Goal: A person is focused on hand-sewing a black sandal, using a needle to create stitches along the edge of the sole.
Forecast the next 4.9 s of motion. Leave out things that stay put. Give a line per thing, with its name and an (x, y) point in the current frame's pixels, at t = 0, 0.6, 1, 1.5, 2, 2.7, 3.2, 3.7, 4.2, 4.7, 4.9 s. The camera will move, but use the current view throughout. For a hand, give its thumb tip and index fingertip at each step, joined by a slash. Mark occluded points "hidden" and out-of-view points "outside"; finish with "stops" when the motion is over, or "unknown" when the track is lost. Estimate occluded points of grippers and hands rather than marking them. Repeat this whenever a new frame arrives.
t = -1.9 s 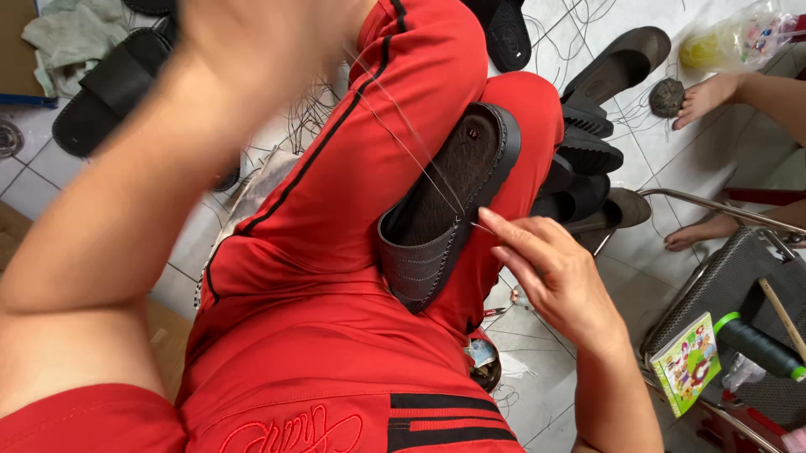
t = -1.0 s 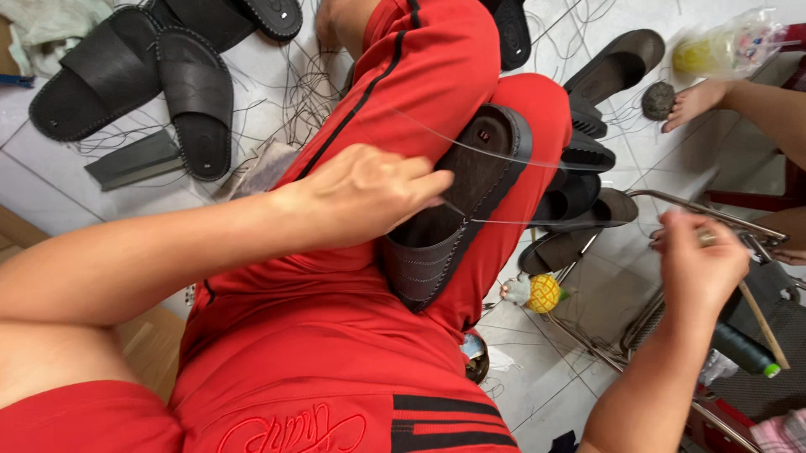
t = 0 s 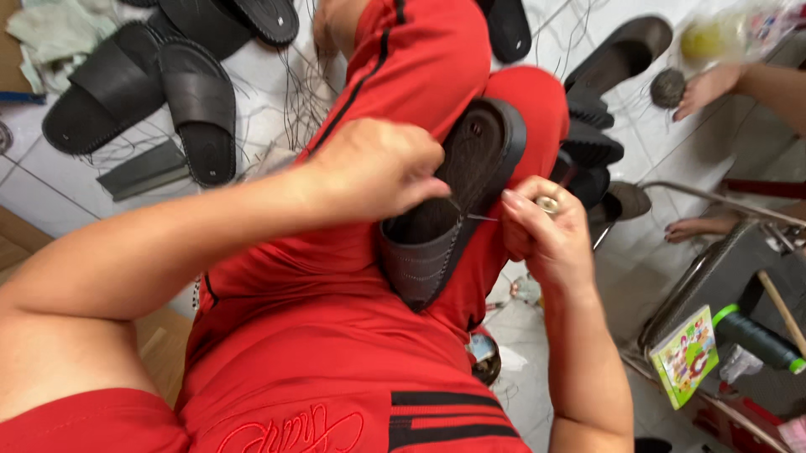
stitching awl: (547, 204) (501, 228) (498, 221) (498, 223) (496, 232) (533, 226) (669, 242) (538, 219) (498, 220) stops
sewing thread: (477, 216) (413, 151) (372, 109) (382, 113) (355, 134) (453, 185) (469, 214) (476, 193) (441, 135) (408, 79) (409, 82)
right hand: (516, 200)/(516, 214) (506, 250)/(492, 214) (511, 255)/(490, 211) (485, 237)/(485, 224) (510, 253)/(493, 207) (485, 218)/(474, 202) (621, 230)/(632, 207) (500, 224)/(498, 228) (511, 244)/(494, 210) (519, 254)/(498, 208) (493, 240)/(491, 217)

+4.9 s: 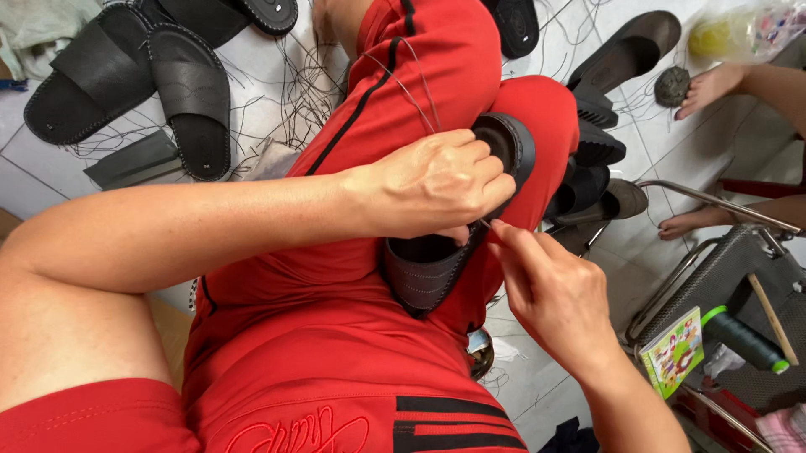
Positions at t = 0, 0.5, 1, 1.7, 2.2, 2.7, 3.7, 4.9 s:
stitching awl: (499, 234) (504, 244) (560, 266) (687, 260) (549, 236) (509, 233) (523, 239) (545, 217)
sewing thread: (416, 94) (398, 119) (460, 203) (474, 227) (485, 217) (460, 158) (401, 105) (410, 102)
left hand: (456, 246)/(481, 197) (461, 235)/(464, 217) (451, 157)/(463, 154) (422, 228)/(394, 220) (530, 28)/(527, 45) (359, 22)/(358, 53) (474, 254)/(471, 248) (452, 189)/(438, 196)
right hand: (497, 258)/(495, 235) (505, 258)/(505, 217) (532, 287)/(515, 247) (652, 237)/(653, 230) (514, 241)/(510, 239) (520, 257)/(508, 221) (498, 245)/(510, 223) (507, 196)/(504, 177)

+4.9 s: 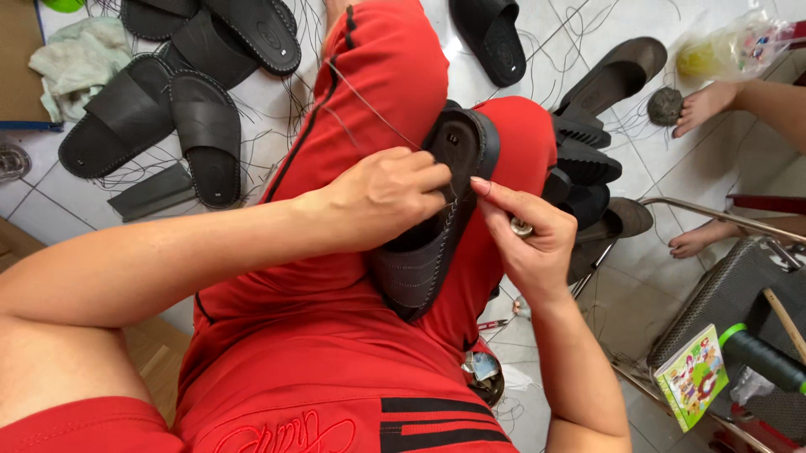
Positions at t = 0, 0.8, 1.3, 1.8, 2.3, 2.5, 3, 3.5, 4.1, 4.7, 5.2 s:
stitching awl: (521, 225) (514, 242) (568, 241) (585, 229) (495, 232) (493, 233) (500, 234) (493, 236) (549, 252) (681, 270) (536, 217)
sewing thread: (390, 126) (456, 219) (483, 211) (489, 226) (458, 193) (415, 96) (413, 97) (412, 111) (457, 201) (506, 224) (479, 190)
left hand: (434, 203)/(422, 210) (427, 244)/(415, 258) (544, 113)/(550, 118) (487, 58)/(458, 62) (420, 168)/(422, 142) (446, 242)/(462, 188) (460, 246)/(470, 185) (450, 229)/(452, 210) (451, 134)/(458, 139) (439, 198)/(416, 196) (510, 69)/(519, 77)
right hand: (485, 208)/(480, 190) (483, 265)/(490, 239) (517, 250)/(530, 216) (529, 232)/(527, 235) (509, 255)/(490, 221) (518, 259)/(492, 223) (491, 244)/(490, 232) (486, 242)/(493, 207) (507, 272)/(504, 240) (690, 221)/(691, 239) (490, 224)/(493, 232)

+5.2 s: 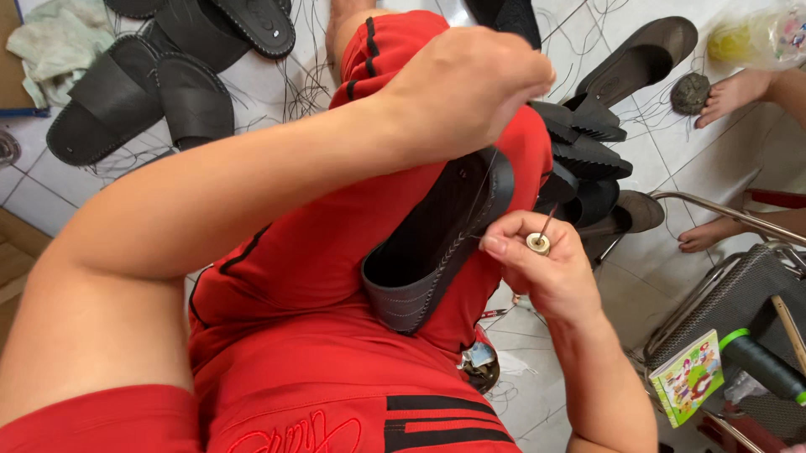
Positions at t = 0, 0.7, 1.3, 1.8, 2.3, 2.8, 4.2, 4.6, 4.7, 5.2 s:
stitching awl: (539, 242) (493, 250) (497, 251) (498, 254) (547, 272) (547, 263) (615, 239) (498, 244) stops
sewing thread: (479, 214) (435, 197) (393, 103) (391, 128) (456, 223) (446, 197) (464, 223) (428, 163) (456, 204) (403, 90)
left hand: (519, 87)/(528, 96) (395, 120)/(393, 116) (458, 260)/(467, 196) (447, 245)/(455, 224) (433, 154)/(448, 158) (410, 194)/(391, 200) (526, 132)/(481, 46) (383, 64)/(389, 58) (427, 190)/(434, 142) (460, 248)/(471, 184)
right hand: (490, 246)/(492, 253) (514, 274)/(490, 239) (494, 267)/(492, 248) (507, 273)/(499, 228) (502, 295)/(504, 255) (496, 269)/(508, 247) (552, 234)/(551, 236) (512, 270)/(494, 235) (512, 269)/(494, 232) (498, 259)/(497, 236)

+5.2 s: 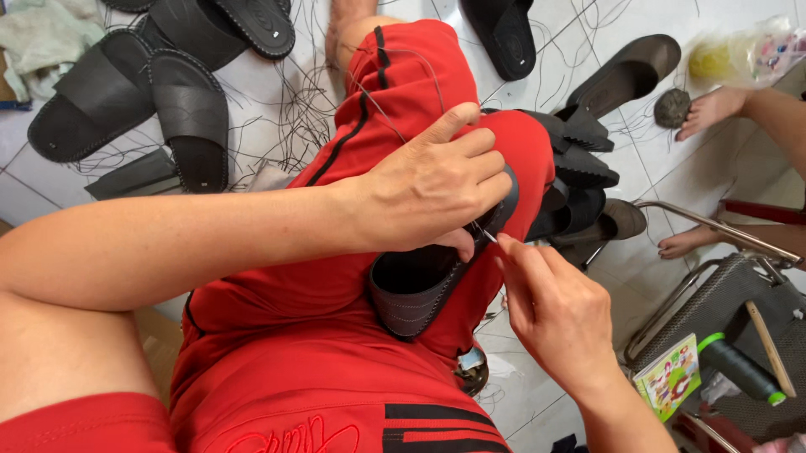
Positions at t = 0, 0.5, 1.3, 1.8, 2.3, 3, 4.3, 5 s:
stitching awl: (505, 250) (504, 256) (549, 258) (632, 260) (578, 244) (506, 240) (553, 249) (724, 253)
sewing thread: (409, 94) (396, 121) (468, 216) (475, 233) (477, 222) (408, 94) (510, 235) (496, 234)
left hand: (464, 253)/(478, 190) (467, 248)/(473, 231) (456, 196)/(441, 208) (425, 260)/(395, 264) (498, 41)/(498, 52) (453, 251)/(470, 185) (430, 215)/(463, 209) (437, 209)/(404, 199)
right hand: (503, 264)/(502, 241) (497, 262)/(508, 227) (492, 237)/(486, 224) (573, 256)/(592, 225) (535, 243)/(529, 249) (525, 268)/(504, 229) (572, 274)/(547, 265) (694, 234)/(686, 240)

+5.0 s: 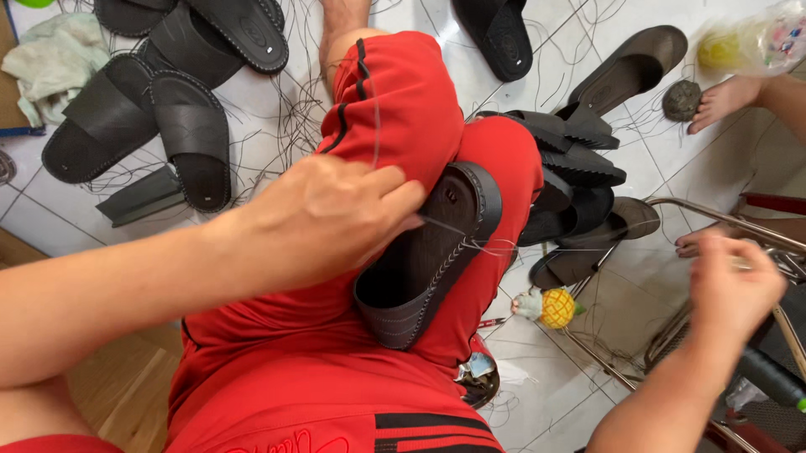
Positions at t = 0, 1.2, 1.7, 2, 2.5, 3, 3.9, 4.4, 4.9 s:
stitching awl: (738, 262) (500, 250) (500, 251) (515, 249) (516, 260) (579, 270) (614, 248) (577, 246) (506, 247)
sewing thread: (491, 247) (425, 185) (370, 120) (365, 127) (346, 148) (500, 244) (475, 239) (493, 241) (428, 174)
left hand: (422, 224)/(389, 216) (410, 143)/(413, 95) (457, 269)/(453, 176) (455, 254)/(444, 269) (469, 242)/(475, 241) (424, 229)/(444, 232) (404, 269)/(378, 265) unknown
right hand: (705, 242)/(696, 248) (519, 275)/(496, 239) (496, 266)/(493, 250) (503, 262)/(508, 235) (497, 263)/(503, 229) (559, 274)/(539, 273) (550, 265)/(577, 216) (528, 260)/(526, 259) (526, 272)/(500, 234)

